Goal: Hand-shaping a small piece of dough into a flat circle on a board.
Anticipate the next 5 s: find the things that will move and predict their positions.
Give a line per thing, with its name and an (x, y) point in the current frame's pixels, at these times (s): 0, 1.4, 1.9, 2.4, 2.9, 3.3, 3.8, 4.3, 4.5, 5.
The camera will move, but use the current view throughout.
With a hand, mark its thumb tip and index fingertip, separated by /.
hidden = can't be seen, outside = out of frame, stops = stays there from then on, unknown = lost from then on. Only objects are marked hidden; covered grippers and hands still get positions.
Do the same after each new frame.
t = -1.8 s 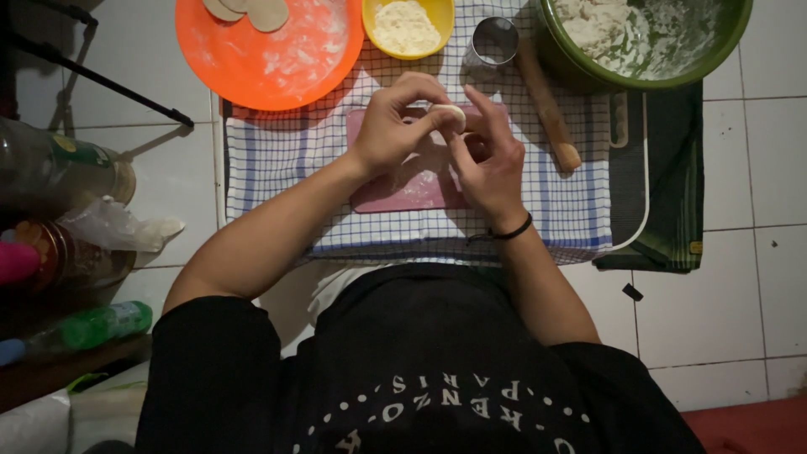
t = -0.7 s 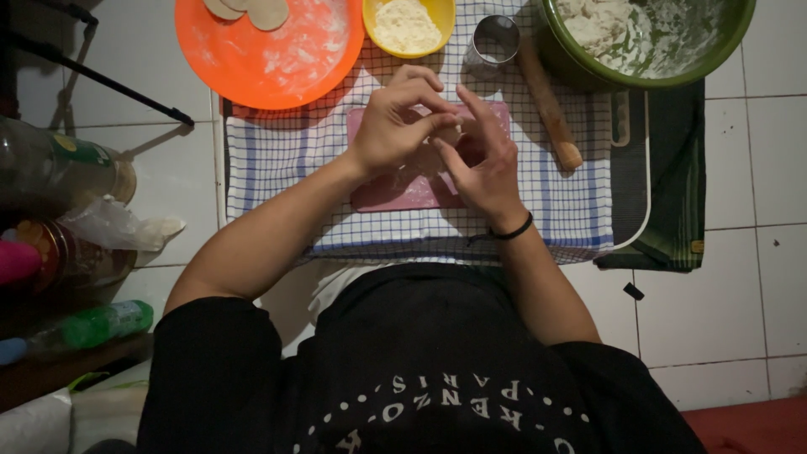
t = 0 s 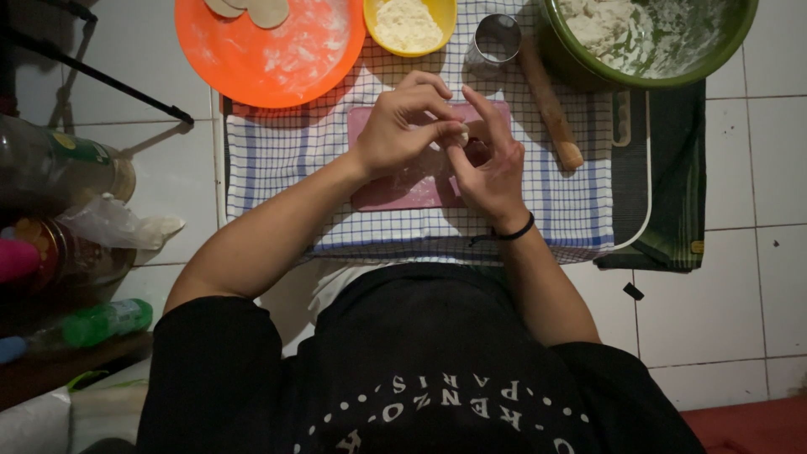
small piece of dough: (456, 135) (457, 135) (457, 136) (454, 127) (450, 120) (451, 120) (461, 122) (458, 127) (457, 133) (454, 113)
left hand: (460, 132)/(459, 127) (460, 131)/(455, 129) (458, 131)/(455, 129) (452, 120)/(451, 117) (452, 111)/(450, 105) (446, 113)/(443, 109) (452, 118)/(453, 118) (454, 125)/(457, 115) (457, 134)/(455, 133) (451, 111)/(452, 105)
right hand: (451, 145)/(466, 87) (449, 145)/(463, 87) (449, 144)/(463, 87) (444, 136)/(464, 85) (451, 129)/(483, 81) (440, 135)/(472, 81) (455, 134)/(475, 86) (451, 142)/(469, 85) (449, 143)/(463, 86) (447, 129)/(479, 78)

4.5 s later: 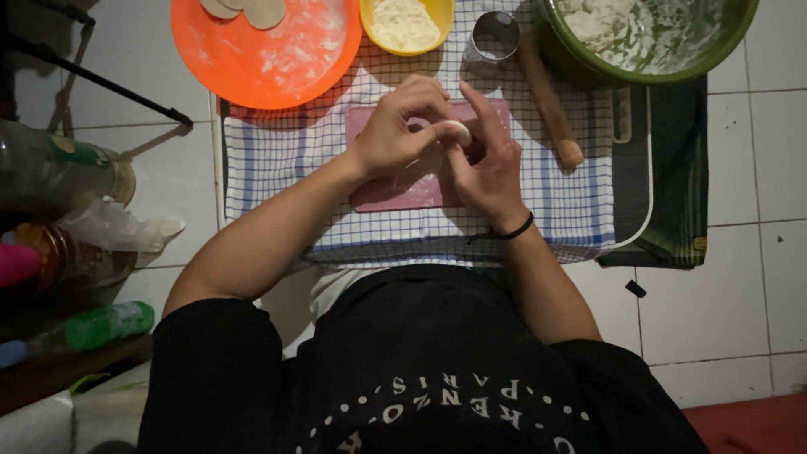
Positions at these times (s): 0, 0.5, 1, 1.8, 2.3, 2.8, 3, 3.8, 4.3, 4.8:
small piece of dough: (456, 132) (453, 113) (454, 118) (444, 121) (446, 121) (448, 126) (451, 126) (452, 132) (453, 133) (451, 122)
left hand: (456, 134)/(454, 133) (450, 111)/(451, 105) (446, 113)/(452, 99) (449, 121)/(448, 119) (449, 120)/(450, 113) (451, 128)/(445, 133) (453, 127)/(451, 134) (451, 135)/(446, 133) (455, 142)/(447, 138) (446, 125)/(444, 117)
right hand: (449, 143)/(462, 86) (446, 129)/(478, 78) (451, 133)/(479, 81) (450, 134)/(448, 125) (446, 136)/(443, 129) (447, 144)/(445, 130) (443, 140)/(444, 131) (445, 142)/(444, 123) (439, 139)/(441, 133) (442, 134)/(446, 131)

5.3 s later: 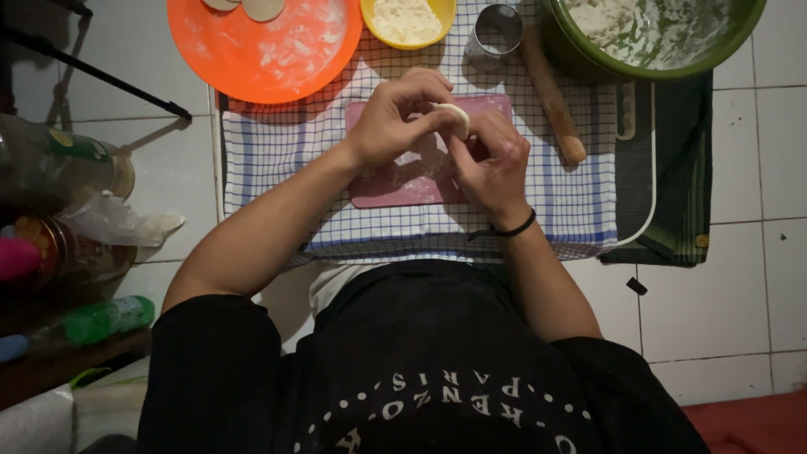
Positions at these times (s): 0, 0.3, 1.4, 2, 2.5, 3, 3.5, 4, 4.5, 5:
left hand: (453, 120)/(452, 113) (452, 116)/(454, 112) (445, 101)/(444, 104) (446, 112)/(436, 110) (451, 129)/(449, 113) (448, 114)/(451, 106) (444, 111)/(447, 109) (446, 116)/(446, 109) (447, 109)/(446, 109) (443, 114)/(450, 105)
right hand: (447, 134)/(451, 134) (444, 133)/(446, 116) (456, 125)/(453, 120) (447, 127)/(450, 119) (451, 139)/(453, 136) (445, 136)/(446, 130) (448, 128)/(443, 126) (454, 122)/(447, 125) (454, 127)/(453, 142) (445, 131)/(447, 150)

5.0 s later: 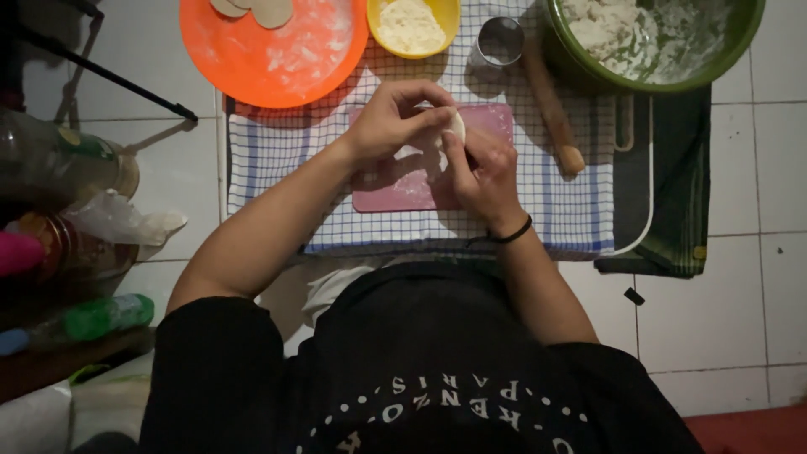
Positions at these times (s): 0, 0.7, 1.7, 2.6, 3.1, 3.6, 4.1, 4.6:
small piece of dough: (454, 127) (454, 133) (446, 135) (452, 122) (451, 120) (451, 110) (447, 103) (436, 94)
left hand: (446, 119)/(453, 110) (451, 121)/(456, 116) (450, 122)/(452, 119) (452, 119)/(446, 119) (449, 124)/(437, 119) (451, 123)/(450, 116) (441, 115)/(446, 102) (428, 90)/(434, 83)
right hand: (448, 136)/(450, 155) (450, 135)/(447, 149) (450, 131)/(444, 126) (445, 137)/(446, 125) (449, 131)/(452, 133) (452, 126)/(457, 126) (462, 107)/(463, 98) (450, 95)/(445, 91)

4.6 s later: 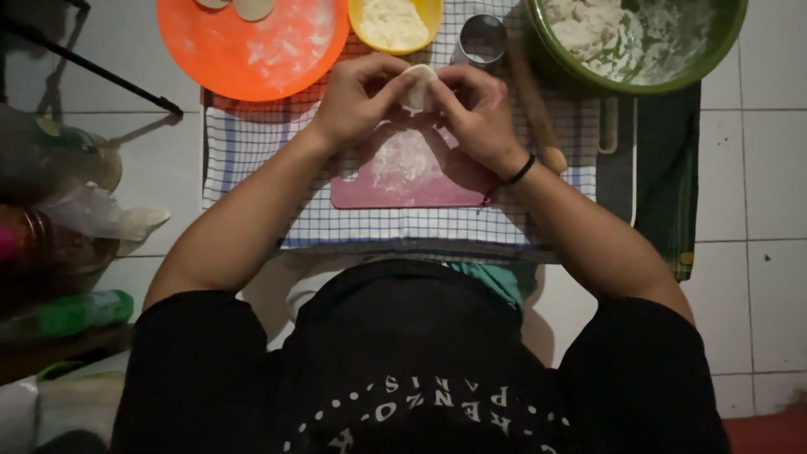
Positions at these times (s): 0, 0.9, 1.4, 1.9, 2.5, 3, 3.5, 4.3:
right hand: (432, 89)/(427, 85) (427, 91)/(423, 82) (419, 94)/(420, 90) (421, 94)/(418, 87) (421, 94)/(420, 89) (419, 104)/(427, 110) (417, 105)/(424, 114) (422, 105)/(431, 115)

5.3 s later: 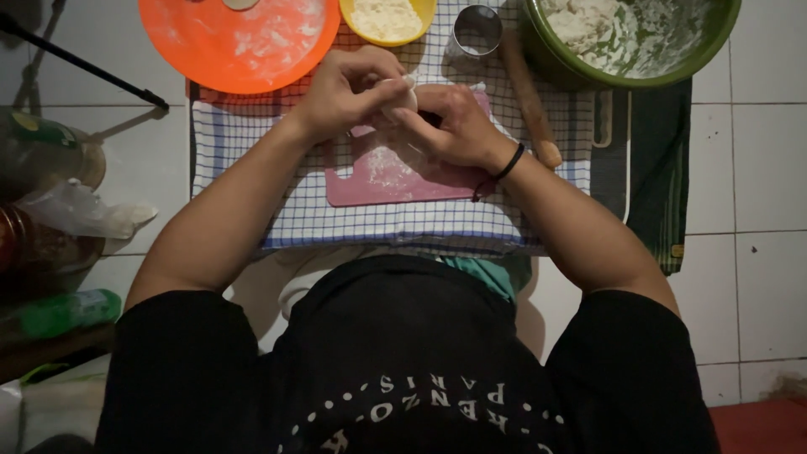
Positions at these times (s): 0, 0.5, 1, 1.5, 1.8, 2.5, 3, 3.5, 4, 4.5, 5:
small piece of dough: (401, 98) (401, 106) (400, 93) (398, 99) (399, 92) (402, 98) (402, 81) (411, 83) (415, 92) (410, 100) (402, 98)
left hand: (402, 90)/(401, 90) (406, 108)/(404, 105) (398, 89)/(401, 79) (399, 92)/(399, 85) (397, 90)/(400, 76) (405, 107)/(405, 90) (394, 72)/(395, 75) (390, 59)/(400, 82) (404, 96)/(402, 100) (402, 99)/(395, 96) (400, 91)/(400, 86)
right hand: (399, 117)/(398, 124) (406, 123)/(403, 125) (403, 112)/(403, 120) (403, 117)/(405, 127) (405, 117)/(412, 129) (408, 120)/(419, 131) (412, 95)/(412, 105) (418, 90)/(420, 115) (410, 111)/(411, 125) (404, 117)/(409, 128) (403, 125)/(414, 136)

